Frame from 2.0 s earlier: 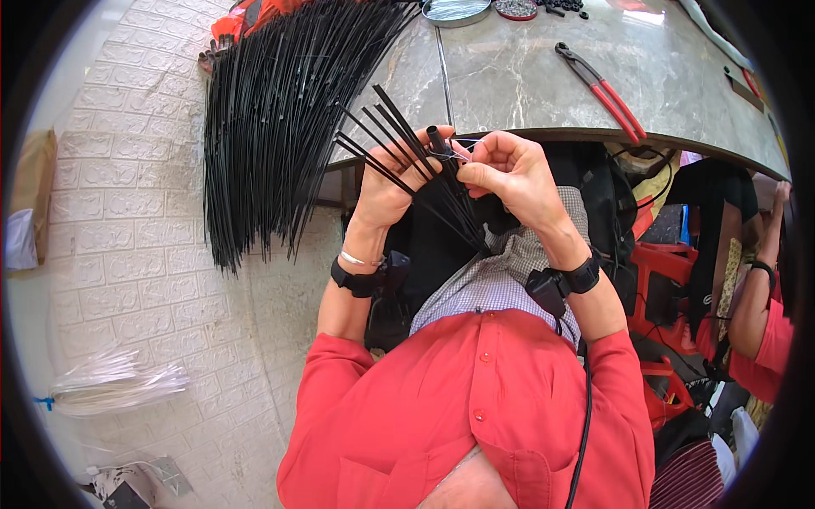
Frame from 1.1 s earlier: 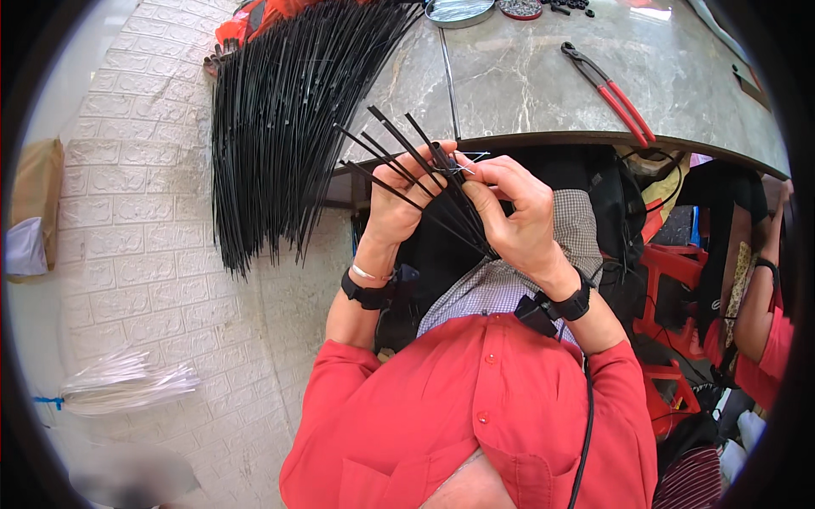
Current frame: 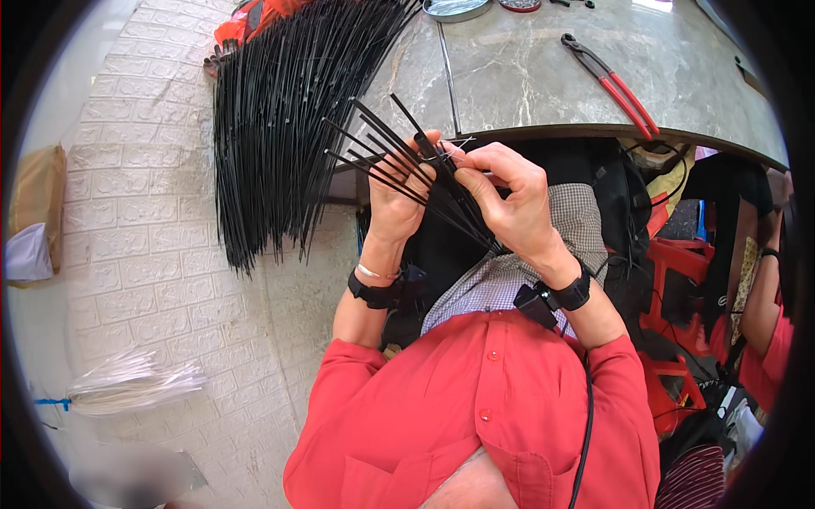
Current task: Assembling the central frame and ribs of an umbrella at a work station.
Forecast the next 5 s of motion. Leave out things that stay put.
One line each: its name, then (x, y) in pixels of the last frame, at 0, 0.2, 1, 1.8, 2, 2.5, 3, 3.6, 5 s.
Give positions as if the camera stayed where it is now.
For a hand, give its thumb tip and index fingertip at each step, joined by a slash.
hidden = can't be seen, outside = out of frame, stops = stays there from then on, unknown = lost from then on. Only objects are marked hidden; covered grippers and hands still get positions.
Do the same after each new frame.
black umbrella rib assembly: (430, 182) (432, 181) (427, 194) (444, 154) (420, 155) (411, 189) (304, 253) (235, 236) (395, 148)
left hand: (433, 168)/(436, 135) (433, 167)/(431, 128) (433, 173)/(435, 141) (418, 149)/(458, 94) (464, 178)/(435, 102) (374, 154)/(394, 144) (213, 261)/(226, 254) (148, 247)/(167, 220) (384, 149)/(393, 102)
right hand: (463, 171)/(464, 162) (466, 173)/(466, 164) (454, 175)/(465, 172) (478, 157)/(460, 200) (447, 160)/(426, 166) (431, 178)/(423, 152) (522, 257)/(523, 248) (510, 229)/(504, 203) (420, 148)/(423, 134)

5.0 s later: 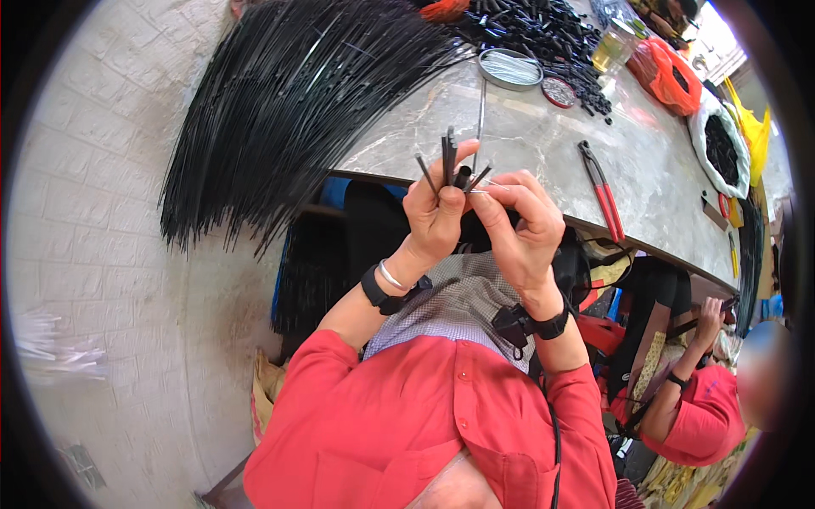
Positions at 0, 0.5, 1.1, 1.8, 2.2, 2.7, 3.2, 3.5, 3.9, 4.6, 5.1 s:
black umbrella rib assembly: (453, 188) (444, 162) (455, 162) (472, 183) (468, 191) (466, 187) (470, 183) (470, 186) (464, 186) stops
red-handled pincers: (600, 188) (596, 178) (526, 225) (531, 240) (522, 248) (510, 255) (516, 247) (515, 265) (511, 261) stops
left hand: (454, 188)/(465, 145) (439, 156)/(460, 156) (449, 147)/(477, 153) (468, 177)/(487, 173) (467, 184)/(482, 176) (465, 191)/(483, 180) (466, 178)/(482, 185) (473, 189)/(493, 183) (468, 194)/(483, 183) (458, 198)/(479, 188) (469, 199)/(480, 184)
right hand: (475, 199)/(483, 188) (587, 191)/(605, 177) (531, 248)/(528, 214) (529, 260)/(537, 229) (524, 280)/(531, 239) (505, 289)/(520, 261) (512, 283)/(529, 251) (516, 301)/(505, 268) (501, 295)/(520, 258) stops

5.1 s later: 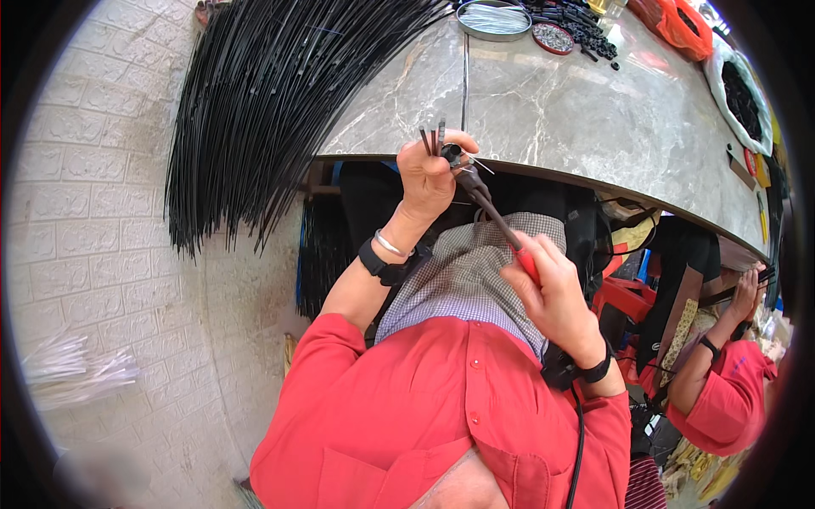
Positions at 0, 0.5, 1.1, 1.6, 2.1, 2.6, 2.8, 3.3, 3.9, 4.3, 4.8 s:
red-handled pincers: (508, 234) (495, 245) (498, 256) (503, 249) (513, 245) (514, 250) (515, 251) (506, 242) (500, 263) (506, 265) (516, 264)
left hand: (447, 171)/(469, 150) (428, 168)/(469, 156) (432, 186)/(468, 166) (437, 185)/(472, 172) (453, 188)/(474, 170) (424, 163)/(481, 163) (430, 171)/(480, 171) (424, 152)/(480, 165) (414, 190)/(467, 172) (417, 189)/(464, 173) (433, 182)/(468, 175)
right hand: (504, 273)/(518, 235) (500, 284)/(491, 251) (510, 311)/(489, 280) (502, 284)/(498, 250) (512, 267)/(521, 255) (529, 276)/(530, 288) (531, 278)/(532, 289) (514, 275)/(515, 286) (529, 277)/(492, 263) (530, 288)/(510, 294) (537, 288)/(517, 291)

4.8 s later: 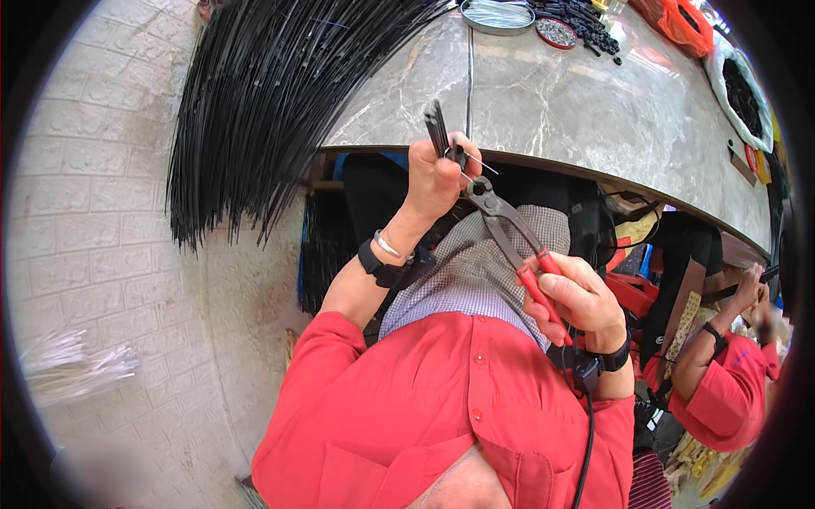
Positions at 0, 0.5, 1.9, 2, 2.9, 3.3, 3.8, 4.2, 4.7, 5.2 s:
black umbrella rib assembly: (450, 155) (427, 144) (492, 168) (499, 167) (492, 138) (488, 127) (471, 127) (466, 137) (481, 153) (476, 157)
red-handled pincers: (525, 255) (532, 241) (602, 129) stops
black plastic umbrella runner: hidden hidden hidden hidden hidden hidden (533, 54) (525, 84) (538, 13) (488, 60)
left hand: (441, 172)/(474, 167) (426, 169)/(453, 150) (478, 145)/(515, 151) (493, 156)/(520, 151) (494, 130)/(501, 116) (490, 129)/(492, 121) (473, 128)/(475, 117) (467, 125)/(471, 114) (493, 133)/(494, 107) (490, 126)/(472, 81)
right hand: (544, 280)/(524, 283) (550, 270)/(525, 248) (542, 152)/(529, 98) (538, 153)/(519, 102) (570, 65)/(565, 53) outside (552, 65)/(553, 56) (520, 92)/(528, 73) (556, 4)/outside (499, 55)/(502, 29)

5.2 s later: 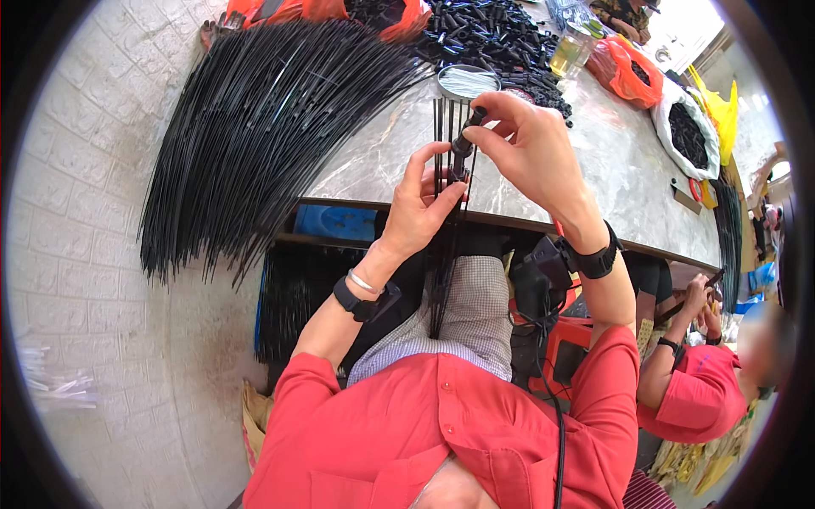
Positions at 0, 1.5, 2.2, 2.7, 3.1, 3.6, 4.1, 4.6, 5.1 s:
black umbrella rib assembly: (448, 214) (450, 203) (463, 216) (462, 223) (458, 212) (461, 225) stops
black plastic umbrella runner: (469, 132) (466, 163) (481, 155) (481, 181) (481, 155) (481, 164) (479, 165) stops
left hand: (461, 188)/(448, 148) (454, 196)/(449, 174) (476, 194)/(467, 168) (476, 207)/(469, 185) (469, 189)/(467, 162) (470, 198)/(468, 175) (468, 198)/(466, 174) (471, 199)/(468, 172) (474, 207)/(467, 173)
right hand: (479, 129)/(482, 106) (472, 143)/(468, 134) (484, 137)/(491, 133) (479, 165)/(491, 161) (486, 139)/(496, 143) (485, 145)/(496, 157) (484, 155)/(489, 151) (475, 144)/(487, 148) (477, 143)/(492, 150)

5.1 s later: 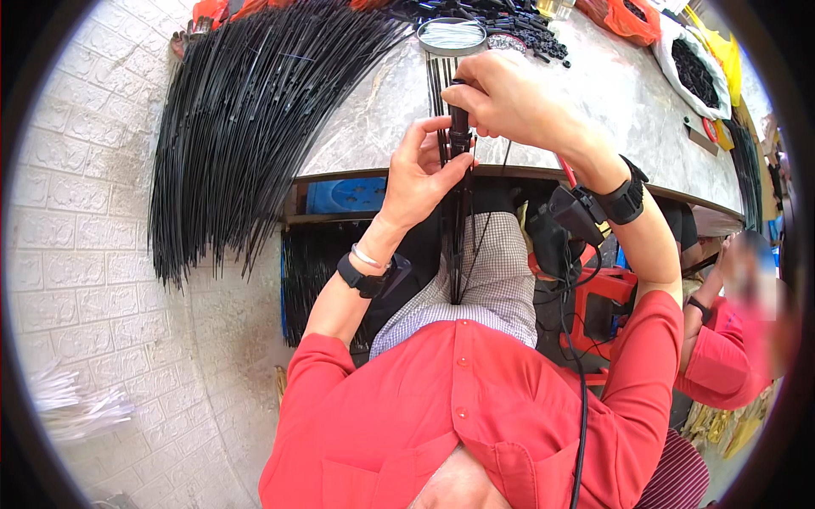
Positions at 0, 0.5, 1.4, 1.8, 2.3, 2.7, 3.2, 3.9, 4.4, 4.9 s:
left hand: (468, 159)/(456, 124) (466, 159)/(460, 125) (468, 160)/(463, 124) (459, 154)/(454, 123) (457, 152)/(449, 115) (450, 155)/(454, 123) (458, 160)/(464, 132) (461, 160)/(465, 132) stops
right hand: (455, 89)/(475, 95) (466, 100)/(478, 110) (476, 105)/(472, 102) (561, 87)/(596, 29) (470, 160)/(470, 145) (469, 168)/(473, 161) (480, 166)/(477, 158) stops

